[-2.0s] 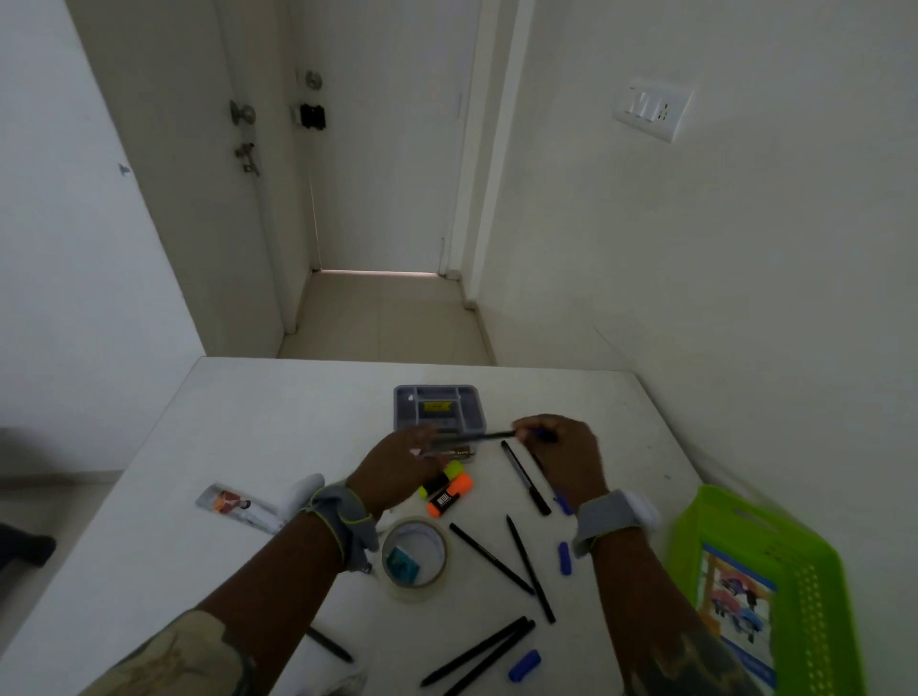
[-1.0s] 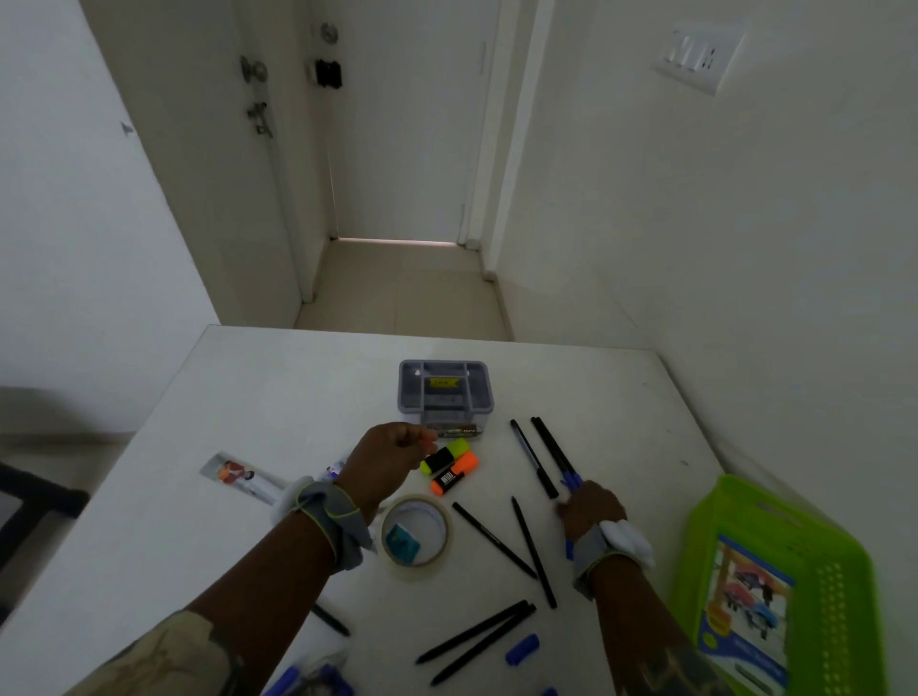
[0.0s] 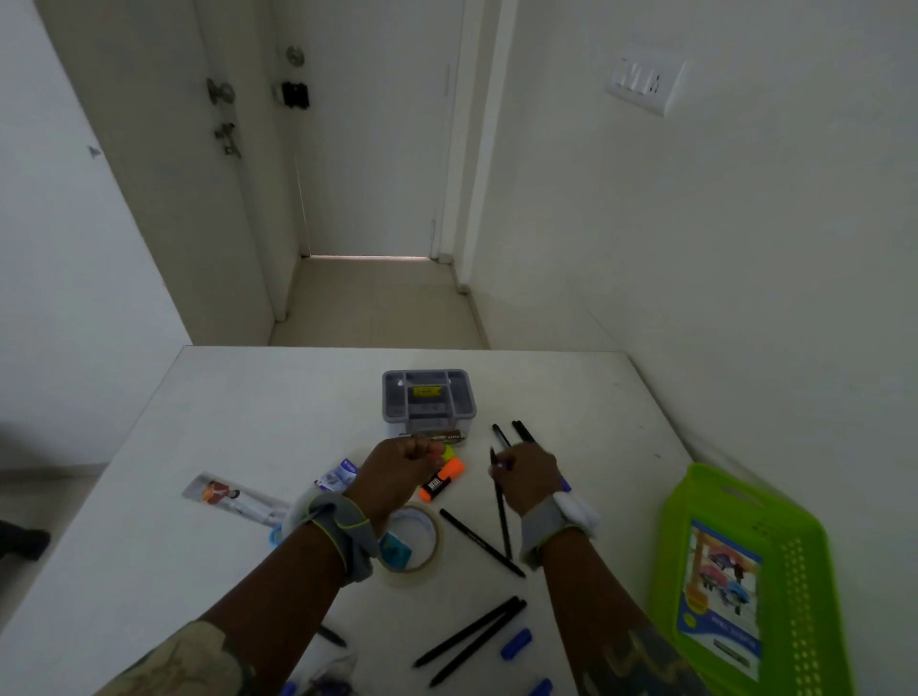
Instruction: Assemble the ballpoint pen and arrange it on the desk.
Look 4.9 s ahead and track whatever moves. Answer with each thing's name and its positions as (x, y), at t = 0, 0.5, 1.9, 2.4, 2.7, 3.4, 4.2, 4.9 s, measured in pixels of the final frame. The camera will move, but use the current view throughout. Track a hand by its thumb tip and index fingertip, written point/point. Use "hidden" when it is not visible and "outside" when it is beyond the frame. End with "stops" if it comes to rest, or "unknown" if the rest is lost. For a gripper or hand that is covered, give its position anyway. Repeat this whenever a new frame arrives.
black ballpoint pen: (501, 504) (455, 424) (452, 427) (452, 428) (461, 422) (469, 432) (531, 446) (535, 460)
black ballpoint pen: (482, 542) (482, 542) (482, 542) (482, 542) (482, 542) (482, 542) (482, 542) (464, 489)
blue pen cap: hidden hidden (497, 380) (495, 387) (493, 387) (495, 422) (530, 459) (556, 487)
left hand: (439, 455)/(445, 451) (441, 453)/(455, 442) (438, 452)/(456, 436) (441, 451)/(458, 435) (445, 440)/(463, 436) (444, 441)/(456, 437) (405, 458)/(408, 443) (441, 479)/(447, 462)
right hand: (490, 455)/(495, 451) (498, 403)/(490, 392) (518, 365)/(504, 361) (512, 372)/(497, 369) (512, 372)/(497, 371) (510, 420)/(497, 415) (525, 468)/(538, 464) (491, 485)/(480, 479)

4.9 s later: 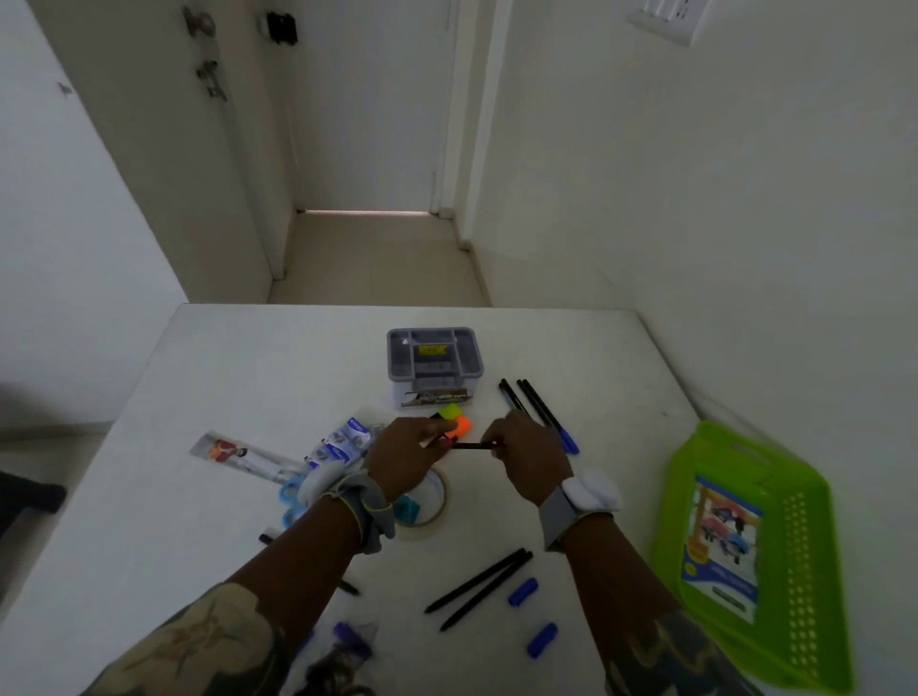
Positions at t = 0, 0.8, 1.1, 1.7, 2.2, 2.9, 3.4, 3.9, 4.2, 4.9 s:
black ballpoint pen: (470, 446) (508, 435) (508, 435) (518, 435) (525, 435) (525, 430) (513, 431) (523, 439) (507, 415) (497, 420)
blue pen cap: (522, 591) (522, 591) (527, 606) (581, 465) (576, 411) (557, 408) (545, 415) (531, 431) (523, 440) (509, 447)
left hand: (449, 436)/(454, 420) (493, 451)/(500, 455) (491, 450)/(500, 454) (497, 450)/(506, 455) (499, 449)/(510, 454) (501, 445)/(516, 457) (482, 447)/(501, 460) (428, 436)/(432, 422) (406, 447)/(413, 438) (424, 450)/(425, 443)
right hand: (497, 442)/(487, 436) (522, 561)/(541, 528) (516, 590)/(547, 548) (579, 456)/(592, 447) (585, 399)/(584, 397) (566, 394)/(565, 389) (546, 414)/(542, 405) (563, 461)/(561, 455) (533, 438)/(532, 448) (511, 539)/(517, 533)

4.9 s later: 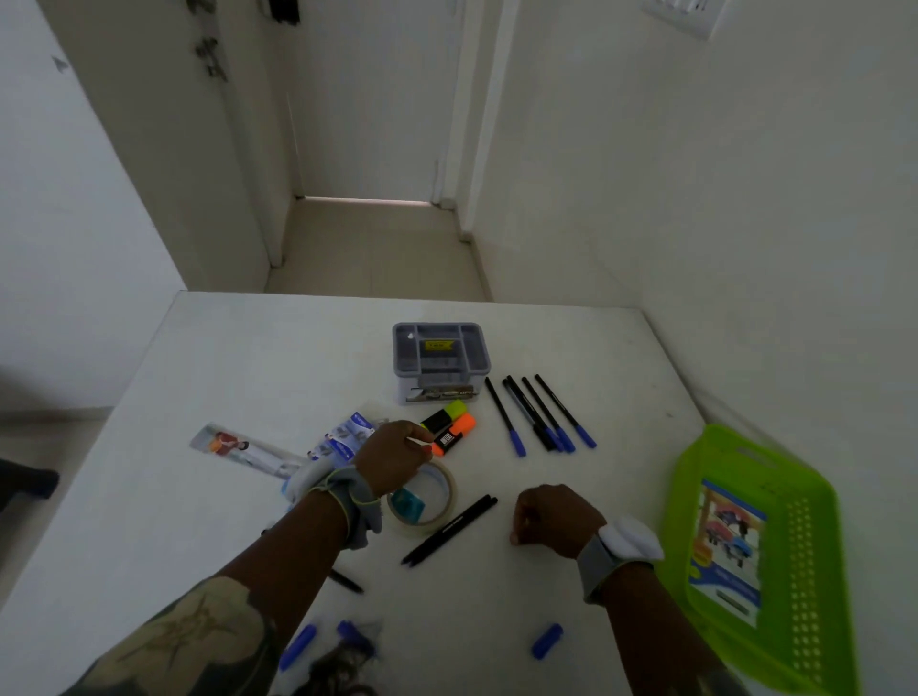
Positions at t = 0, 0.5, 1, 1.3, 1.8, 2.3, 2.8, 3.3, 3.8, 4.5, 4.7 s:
black ballpoint pen: (446, 528) (446, 528) (446, 528) (515, 492) (516, 409) (478, 391) (493, 400) (496, 392) (538, 425) (517, 420) (517, 420)
blue pen cap: (546, 641) (553, 618) (558, 597) (558, 559) (557, 450) (545, 421) (548, 424) (521, 427) (556, 457) (540, 449) (535, 447)
left hand: (432, 449)/(433, 441) (474, 495)/(474, 482) (477, 514)/(475, 491) (499, 490)/(487, 479) (485, 382)/(483, 378) (446, 366)/(447, 362) (467, 371)/(476, 378) (489, 373)/(497, 376) (460, 414)/(457, 396) (416, 444)/(419, 428) (389, 463)/(393, 448)

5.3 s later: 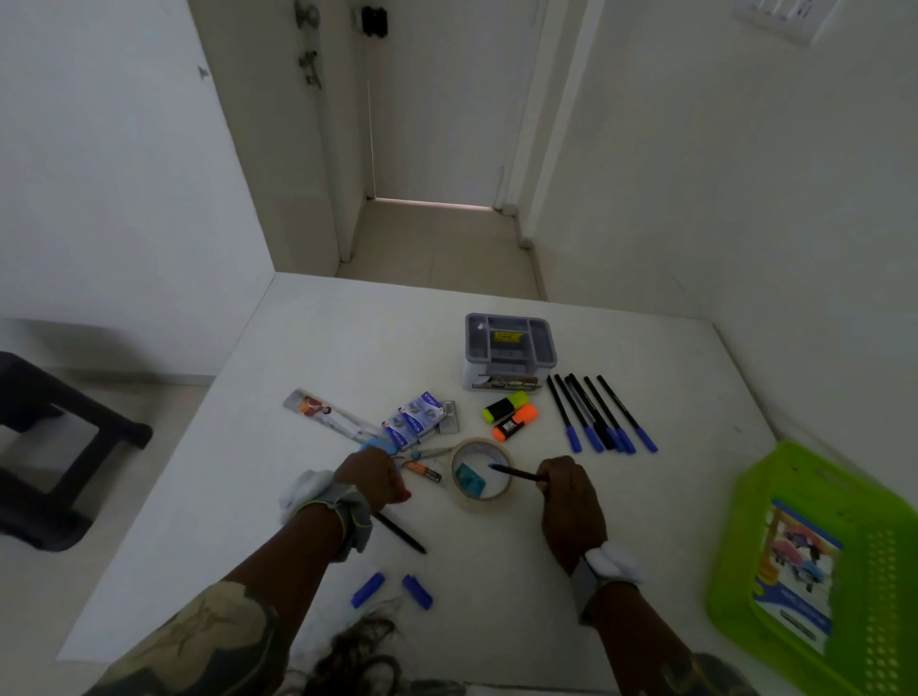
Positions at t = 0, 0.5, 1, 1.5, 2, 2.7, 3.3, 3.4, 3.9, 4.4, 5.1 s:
black ballpoint pen: (528, 475) (417, 428) (399, 417) (420, 396) (433, 383) (453, 374) (484, 361) (543, 374) (578, 416) (578, 429) (578, 429)
blue pen cap: (367, 590) (369, 563) (371, 536) (372, 369) (391, 361) (422, 346) (468, 336) (535, 349) (567, 400) stops
blue pen cap: (417, 591) (417, 591) (417, 591) (417, 591) (417, 591) (417, 591) (417, 591) (417, 591) (417, 591) (417, 591) (461, 489)
right hand: (543, 477)/(537, 477) (443, 440)/(444, 438) (428, 424)/(426, 419) (439, 399)/(434, 384) (446, 379)/(442, 386) (460, 378)/(448, 380) (504, 377)/(482, 383) (542, 390)/(525, 380) (587, 442)/(576, 422) (489, 411)/(482, 411) (412, 557)/(416, 528)

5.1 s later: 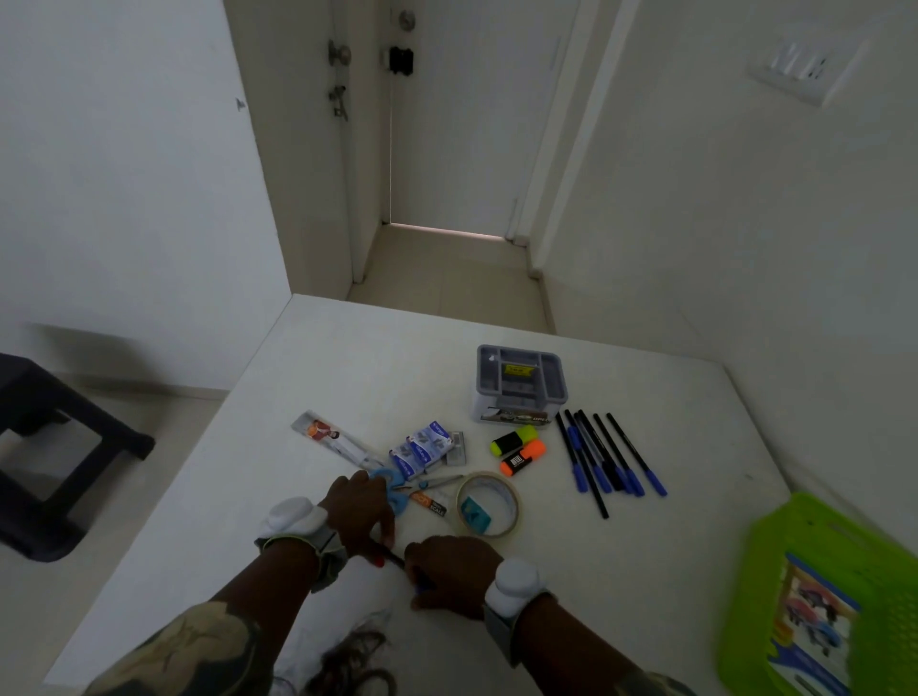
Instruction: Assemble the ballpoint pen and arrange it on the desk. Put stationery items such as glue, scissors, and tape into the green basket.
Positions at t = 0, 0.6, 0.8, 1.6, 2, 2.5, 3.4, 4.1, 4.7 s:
black ballpoint pen: (387, 554) (416, 442) (437, 427) (459, 432) (471, 438) (592, 427) (599, 435) stops
blue pen cap: (469, 526) (511, 441) (509, 417) (488, 430) (493, 437) (543, 447) (608, 459) stops
green plastic basket: (825, 610) (825, 610) (825, 610) (825, 610) (825, 610) (825, 610) (825, 610) (851, 633) (584, 418)
left hand: (388, 550)/(394, 524) (409, 440)/(416, 440) (425, 423)/(434, 424) (445, 420)/(449, 439) (463, 427)/(461, 448) (467, 418)/(470, 414) (483, 501)/(447, 489) (482, 508)/(462, 504) (399, 364)/(407, 394)
right hand: (415, 596)/(420, 564) (494, 437)/(496, 432) (518, 418)/(509, 408) (510, 427)/(496, 422) (504, 439)/(490, 429) (608, 471)/(605, 459) (697, 483)/(753, 462) (757, 542)/(781, 523) (512, 441)/(489, 396)

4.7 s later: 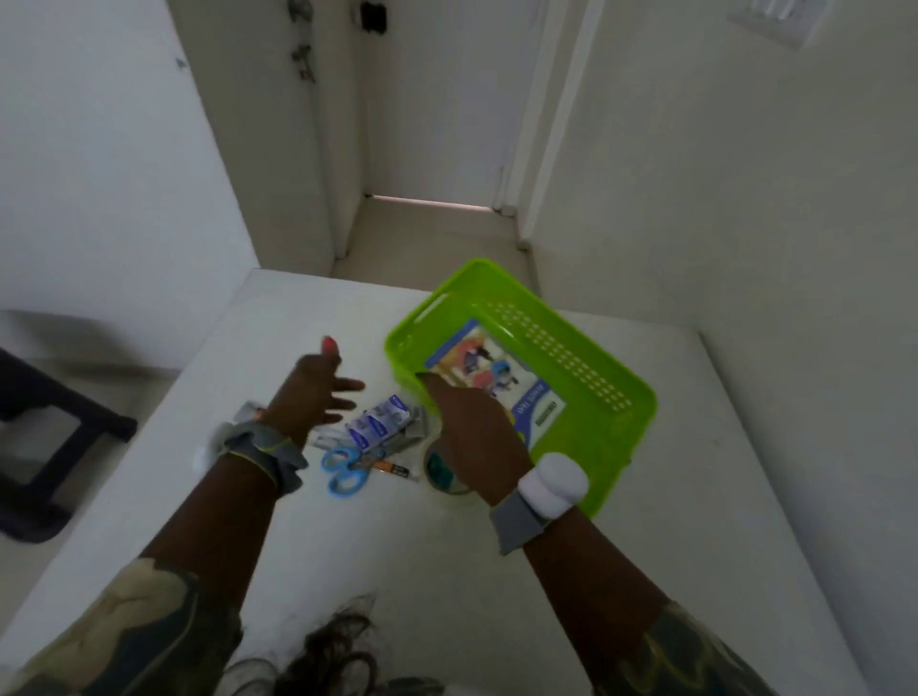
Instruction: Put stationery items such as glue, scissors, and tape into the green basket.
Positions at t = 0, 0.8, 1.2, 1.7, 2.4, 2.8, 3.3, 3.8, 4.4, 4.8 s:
green plastic basket: (521, 385) (232, 403) (223, 478) (299, 519) (324, 504) stops
eraser in blue and white sleeve: (366, 431) hidden hidden hidden (382, 396) (325, 346) (289, 407) (251, 474) (258, 469) hidden
eraser in blue and white sleeve: (382, 419) (382, 419) (382, 419) (382, 419) (382, 419) (382, 419) (382, 419) (382, 419) (391, 390) (233, 460)
eraser in blue and white sleeve: (397, 409) (397, 409) (408, 380) hidden hidden hidden (391, 383) stops
blue-handled scissors: (353, 468) (333, 460) (373, 404) (357, 415) stops
left hand: (333, 337)/(347, 368) (125, 428)/(117, 443) (107, 485)/(106, 482) (211, 496)/(206, 498) (245, 416)/(245, 469) (260, 400)/(280, 406) (260, 397)/(283, 422) (256, 396)/(280, 426) (247, 386)/(281, 419) (267, 399)/(283, 422)
right hand: (447, 411)/(424, 366) (333, 453)/(328, 456) (366, 428)/(358, 406) (363, 414)/(348, 384) (388, 403)/(374, 377) (318, 357)/(326, 333) (271, 482)/(283, 471) (267, 483)/(274, 477) (395, 398)/(389, 376) (220, 474)/(227, 444)

